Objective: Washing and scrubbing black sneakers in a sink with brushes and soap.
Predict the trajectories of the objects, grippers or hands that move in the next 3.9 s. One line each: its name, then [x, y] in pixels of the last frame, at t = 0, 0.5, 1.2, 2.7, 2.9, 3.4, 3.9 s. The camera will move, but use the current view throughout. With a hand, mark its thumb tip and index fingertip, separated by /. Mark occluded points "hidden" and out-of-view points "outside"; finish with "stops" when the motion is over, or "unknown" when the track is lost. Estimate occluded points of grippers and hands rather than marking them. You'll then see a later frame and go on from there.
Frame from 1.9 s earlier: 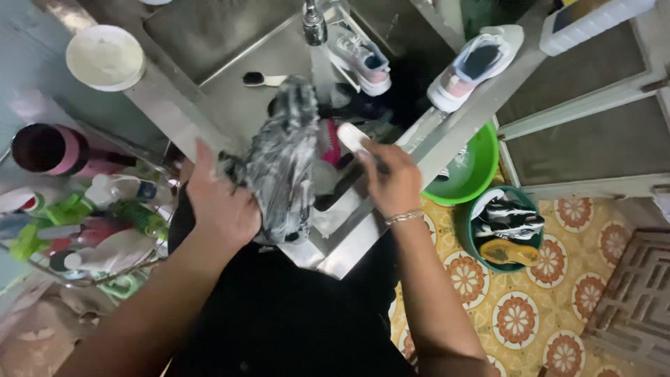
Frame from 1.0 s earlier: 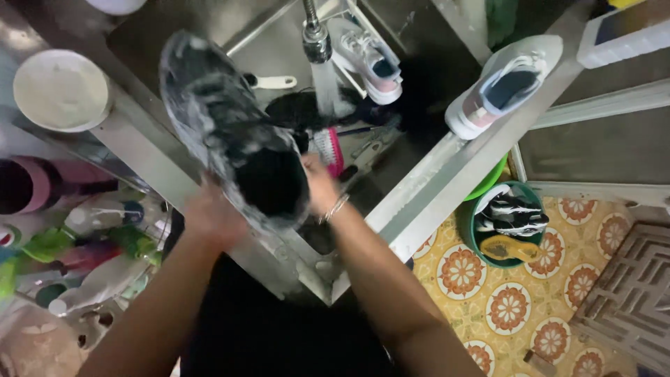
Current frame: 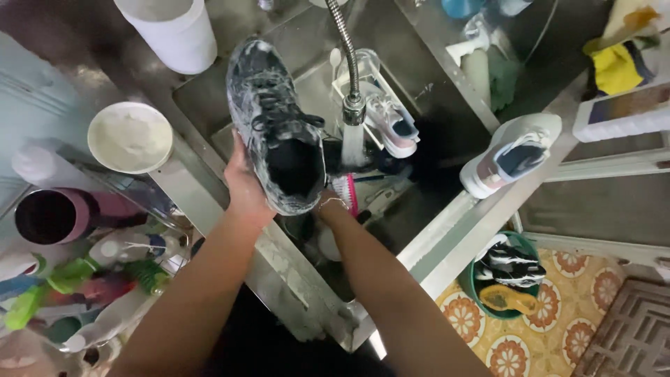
soapy black sneaker: [276, 126] [285, 135] [295, 138] [355, 163] [374, 175] stops
black long-handled brush: hidden [351, 228] [343, 232] [379, 259] [383, 269] [396, 258] [398, 255]
left hand: [237, 129]/[271, 113] [246, 136]/[286, 124] [254, 137]/[297, 133] [318, 159]/[356, 160] [332, 169]/[361, 165] [336, 168]/[362, 163] [339, 171]/[358, 165]
right hand: [311, 199]/[319, 195] [368, 232]/[364, 228] [363, 239]/[362, 231] [383, 265]/[383, 257] [382, 262]/[383, 259] [389, 251]/[391, 249] [389, 248]/[392, 247]

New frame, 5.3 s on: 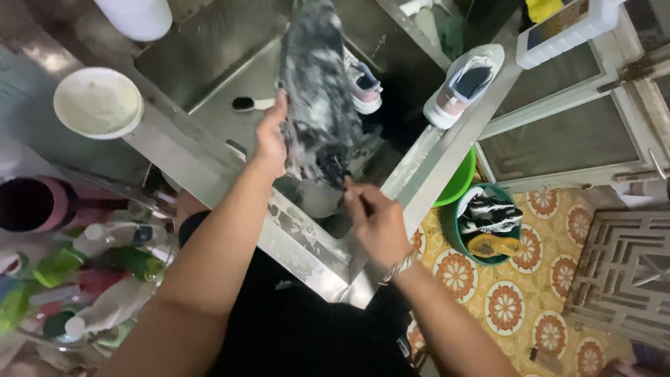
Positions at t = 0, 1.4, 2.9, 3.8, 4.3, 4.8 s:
soapy black sneaker: [317, 96] [335, 126] [333, 105] [326, 98] [342, 119] [331, 112]
black long-handled brush: [343, 180] hidden [355, 185] [346, 179] [375, 175] [361, 181]
left hand: [283, 95]/[313, 91] [308, 117]/[324, 117] [294, 96]/[331, 100] [294, 96]/[322, 100] [305, 111]/[330, 105] [298, 110]/[328, 107]
right hand: [352, 186]/[352, 183] [377, 195]/[369, 179] [360, 187]/[362, 186] [356, 187]/[356, 183] [362, 176]/[360, 169] [360, 179]/[360, 175]

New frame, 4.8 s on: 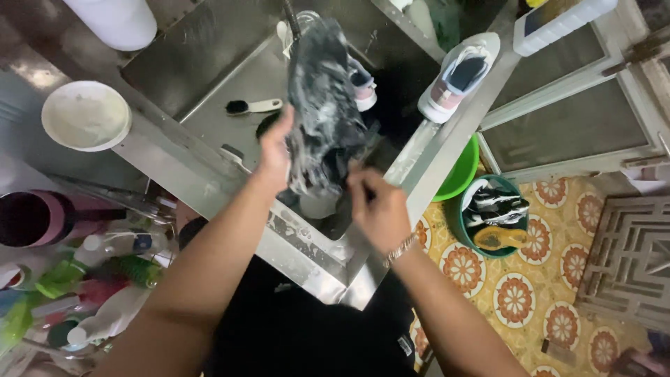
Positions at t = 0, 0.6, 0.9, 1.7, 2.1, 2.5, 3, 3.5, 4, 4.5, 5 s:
soapy black sneaker: [322, 108] [314, 97] [311, 97] [324, 98] [308, 92] [309, 99] [307, 100] [264, 79] [299, 91] [298, 108] [240, 100]
black long-handled brush: [354, 178] [341, 181] [344, 180] [334, 175] [333, 168] [342, 179] [336, 172] [331, 157] [320, 157] [312, 157] [305, 158]
left hand: [288, 108]/[319, 103] [275, 95]/[313, 88] [276, 98]/[310, 95] [276, 103]/[308, 101] [278, 94]/[313, 100] [272, 96]/[310, 94] [269, 99]/[297, 99] [219, 85]/[252, 74] [268, 98]/[284, 98] [282, 101]/[278, 92] [233, 75]/[215, 77]
right hand: [352, 175]/[353, 172] [346, 186]/[346, 178] [347, 178]/[349, 177] [338, 177]/[336, 183] [337, 172]/[338, 166] [338, 176]/[339, 171] [346, 179]/[345, 176] [347, 165]/[350, 144] [315, 154]/[318, 143] [316, 148]/[318, 136] [347, 127]/[351, 122]

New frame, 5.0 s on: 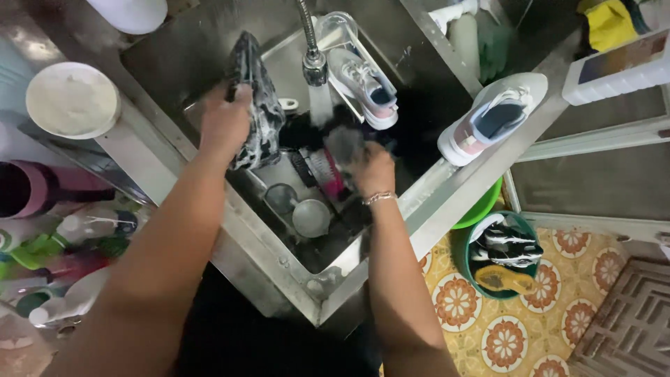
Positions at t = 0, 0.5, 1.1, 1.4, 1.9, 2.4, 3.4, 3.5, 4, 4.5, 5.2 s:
pink scrub brush: [327, 172] [327, 172] [330, 199] [345, 183] [341, 200] [335, 220] [372, 249] [410, 228] [391, 251] [379, 260] [427, 230]
black insole: [304, 130] [304, 115] [320, 90] [328, 103] [301, 127] [284, 161] [375, 235] [371, 239] [374, 241] [380, 231] [375, 238]
dark gray insole: [345, 149] [325, 141] [327, 156] stops
left hand: [244, 85]/[228, 83] [304, 117]/[297, 122] [320, 113]/[324, 98] [326, 126]/[332, 103] [301, 132]/[303, 126] [274, 181]/[268, 150] [366, 266]/[360, 226] [367, 267]/[359, 225] [369, 268]/[363, 219] stops
right hand: [357, 153]/[363, 147] [331, 144]/[333, 131] [336, 167]/[343, 158] [329, 177]/[353, 156] [305, 232]/[317, 227] [327, 226]/[339, 212] [387, 246]/[395, 223] [395, 242]/[401, 219] [397, 256]/[398, 235] [394, 253]/[398, 229] [407, 254]/[415, 231]

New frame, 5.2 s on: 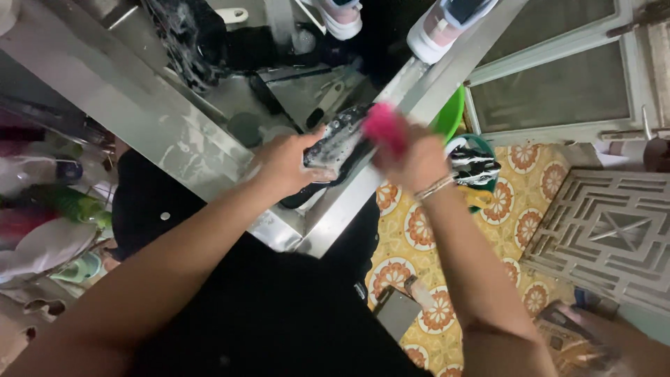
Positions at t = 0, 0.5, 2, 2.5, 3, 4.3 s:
pink scrub brush: [385, 128] [386, 123] [342, 142] [335, 158] [349, 145] [370, 144]
left hand: [332, 181]/[323, 130] [332, 181]/[324, 135] [331, 181]/[321, 137] [331, 181]/[317, 146] [334, 180]/[322, 149] [311, 179]/[313, 130]
right hand: [368, 158]/[374, 134] [359, 153]/[360, 125] [350, 146]/[357, 118] [348, 151]/[352, 123] [358, 159]/[362, 124] [358, 157]/[370, 131]

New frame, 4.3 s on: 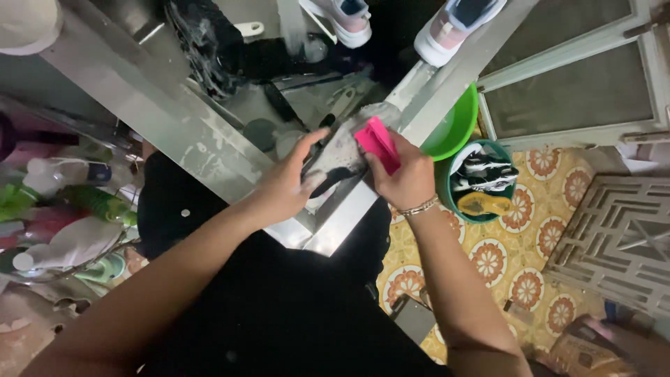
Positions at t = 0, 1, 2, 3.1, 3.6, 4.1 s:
pink scrub brush: [378, 145] [343, 166] [313, 185] [316, 178] [304, 188] [300, 184]
black insole: [345, 150] [342, 143] [334, 143] [319, 133] [316, 144] [317, 143]
left hand: [320, 179]/[322, 132] [306, 205]/[319, 151] [307, 202]/[311, 143] [300, 195]/[298, 134] [300, 196]/[297, 134] [297, 200]/[296, 138]
right hand: [366, 157]/[378, 132] [326, 184]/[334, 159] [319, 188]/[323, 162] [316, 187]/[319, 155] [308, 189]/[313, 160] [306, 189]/[305, 160]

